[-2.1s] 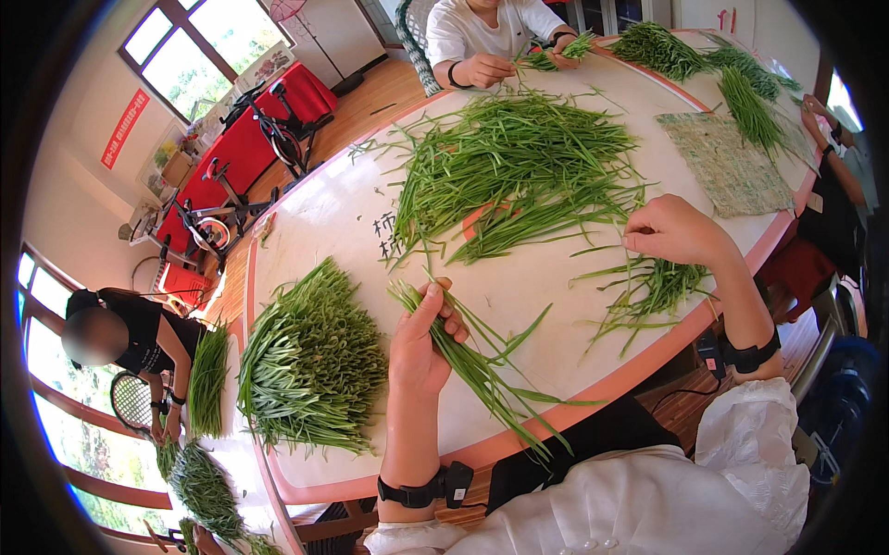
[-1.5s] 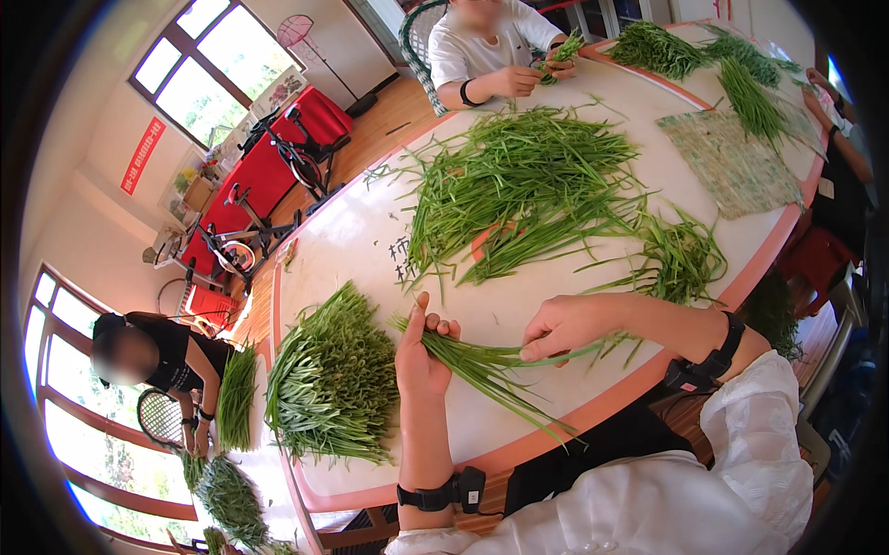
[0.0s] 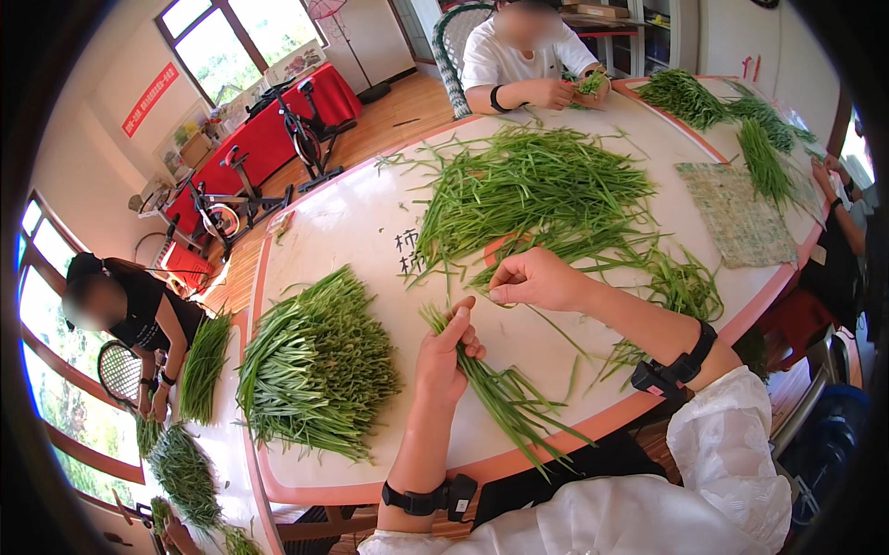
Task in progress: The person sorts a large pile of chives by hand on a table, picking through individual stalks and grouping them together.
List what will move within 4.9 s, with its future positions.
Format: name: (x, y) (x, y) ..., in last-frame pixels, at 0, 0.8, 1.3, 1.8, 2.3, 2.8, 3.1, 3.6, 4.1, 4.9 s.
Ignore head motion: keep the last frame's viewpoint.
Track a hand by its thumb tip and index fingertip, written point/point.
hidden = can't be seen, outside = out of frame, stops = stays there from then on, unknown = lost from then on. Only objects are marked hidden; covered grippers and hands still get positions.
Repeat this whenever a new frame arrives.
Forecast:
bunch of aligned chives: (489, 386) (488, 383) (491, 389) (486, 386) (487, 385) (488, 385) (487, 384) (480, 378) (482, 378) (477, 373)
left hand: (465, 308)/(472, 303) (454, 309)/(467, 303) (463, 312)/(472, 308) (468, 312)/(477, 312) (456, 311)/(468, 308) (457, 310)/(468, 304) (460, 307)/(470, 300) (437, 302)/(448, 296) (441, 303)/(450, 292) (432, 303)/(446, 296)
right hand: (493, 296)/(494, 291) (505, 318)/(505, 314) (493, 318)/(493, 315) (543, 279)/(541, 285) (581, 286)/(583, 284) (514, 269)/(514, 267) (501, 292)/(500, 303) (547, 323)/(553, 333) (517, 277)/(517, 270) (514, 310)/(515, 318)

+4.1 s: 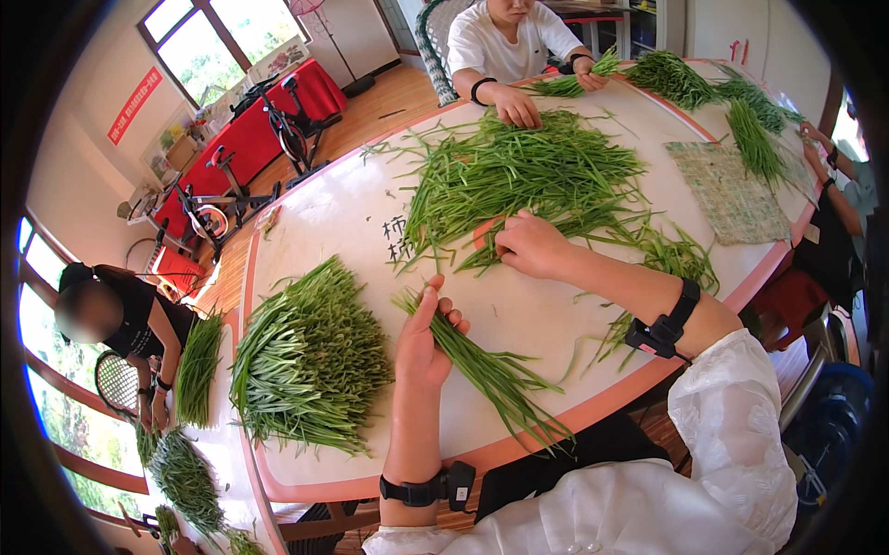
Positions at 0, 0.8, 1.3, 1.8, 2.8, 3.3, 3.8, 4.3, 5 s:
right hand: (507, 261)/(506, 254) (505, 294)/(507, 302) (576, 296)/(578, 294) (509, 273)/(510, 269) (573, 301)/(576, 303) (612, 275)/(616, 268) (497, 277)/(506, 264) (551, 289)/(553, 292) (539, 278)/(531, 272)

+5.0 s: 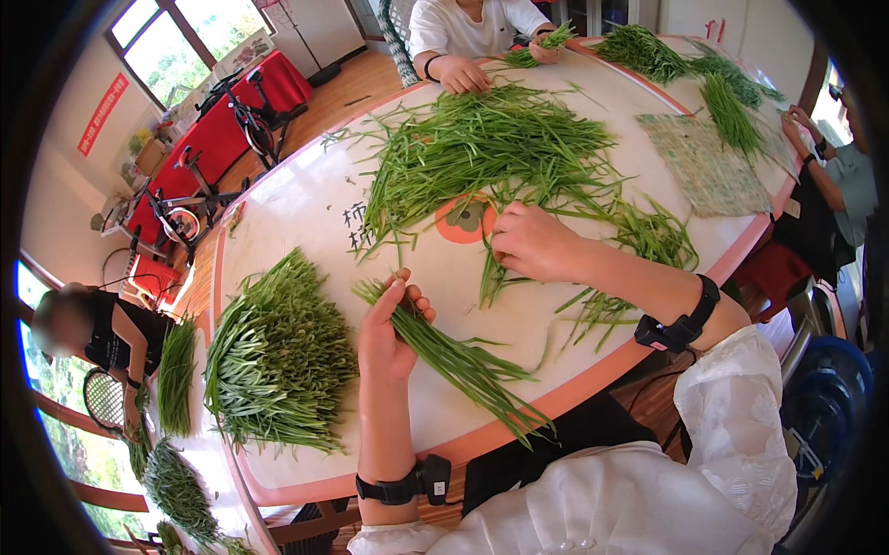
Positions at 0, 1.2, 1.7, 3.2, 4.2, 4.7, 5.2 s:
left hand: (396, 283)/(403, 274) (393, 275)/(394, 280) (375, 277)/(375, 281) (369, 282)/(385, 280) (414, 279)/(424, 269) (405, 278)/(417, 274) (406, 281)/(418, 277)
right hand: (505, 258)/(497, 252) (420, 259)/(422, 248) (623, 213)/(617, 219) (547, 227)/(545, 227) (461, 270)/(460, 272) (506, 285)/(510, 300) (471, 302)/(474, 289)

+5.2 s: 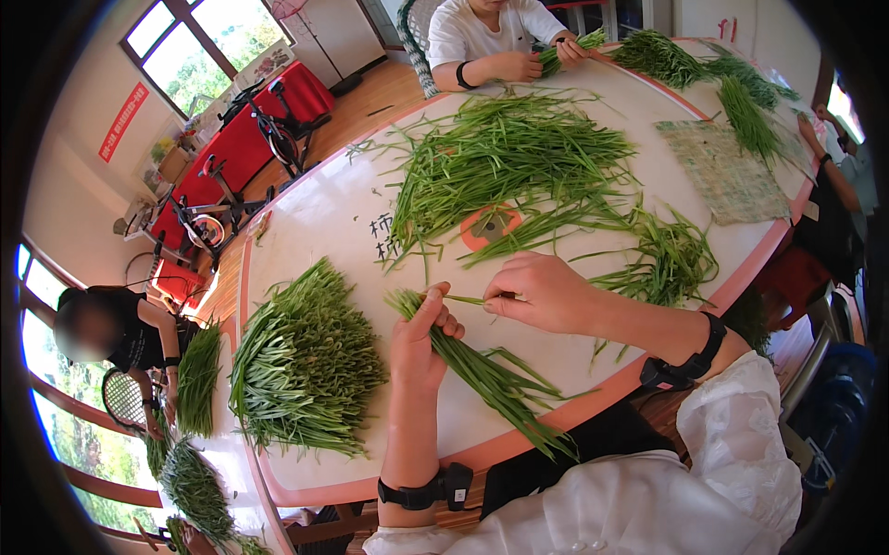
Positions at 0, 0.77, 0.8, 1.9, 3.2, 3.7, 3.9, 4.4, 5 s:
left hand: (434, 291)/(445, 288) (426, 292)/(439, 285) (426, 292)/(439, 284) (418, 292)/(428, 283) (425, 291)/(434, 280) (421, 290)/(431, 280) (420, 291)/(431, 281) (433, 290)/(439, 276) (407, 288)/(414, 277)
right hand: (496, 312)/(500, 300) (618, 294)/(617, 287) (616, 285)/(616, 275) (588, 251)/(592, 246) (656, 250)/(657, 250) (513, 249)/(515, 245) (503, 247)/(507, 242) (480, 260)/(479, 262) (537, 281)/(534, 301)

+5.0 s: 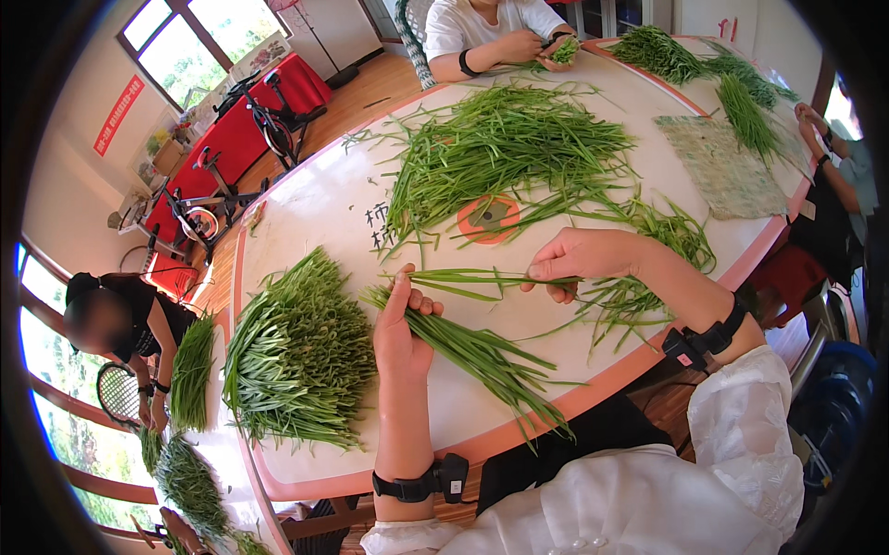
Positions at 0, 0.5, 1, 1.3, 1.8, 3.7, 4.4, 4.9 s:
bunch of aligned chives: (465, 352) (469, 353) (480, 360) (476, 359) (465, 354) (153, 298) (272, 301) hidden
left hand: (401, 277)/(409, 265) (397, 278)/(411, 269) (404, 279)/(418, 272) (406, 280)/(420, 275) (391, 279)/(403, 273) (183, 297)/(186, 288) (316, 325)/(292, 309) (289, 312)/(273, 305)
right hand: (534, 270)/(532, 291) (591, 259)/(582, 264) (490, 319)/(488, 341) (500, 329)/(502, 340) (551, 268)/(549, 281) (637, 296)/(636, 290) (637, 297)/(636, 289) (627, 297)/(628, 288)

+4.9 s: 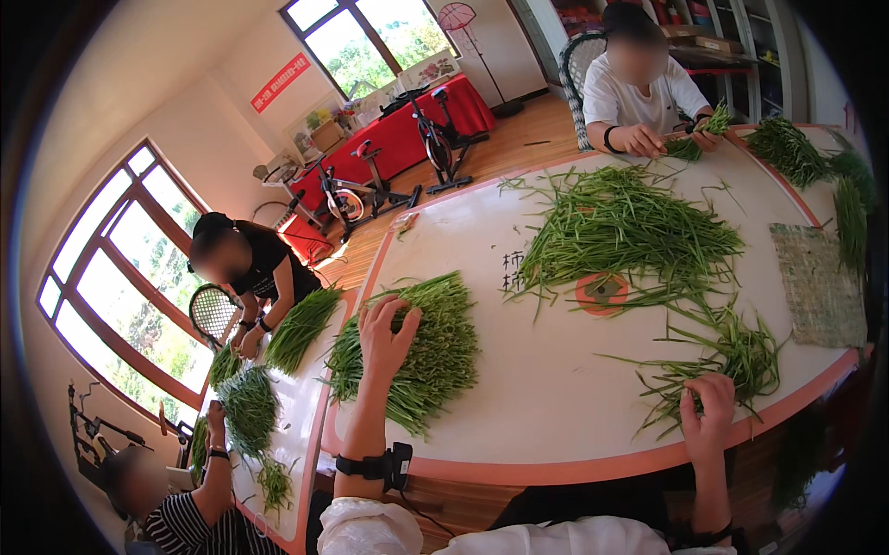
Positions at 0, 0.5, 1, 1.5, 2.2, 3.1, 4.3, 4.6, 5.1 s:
small heap of chive scraps: (722, 364) (722, 364) (726, 371) (716, 384) (740, 438) hidden hidden hidden hidden
left hand: (416, 314)/(405, 304) (422, 312)/(413, 295) (600, 442)/(611, 373) (698, 399)/(707, 381) (680, 339)/(680, 322) (736, 392)/(733, 388) (626, 428)/(629, 423) (570, 385)/(577, 387) (568, 391)/(573, 386)
right hand: (689, 396)/(693, 388) (682, 400)/(687, 392) (764, 361)/(782, 341) (705, 411)/(735, 367) (751, 446)/(755, 438) (696, 420)/(705, 405) (731, 429)/(731, 418) (682, 323)/(697, 252) (702, 266)/(697, 214)

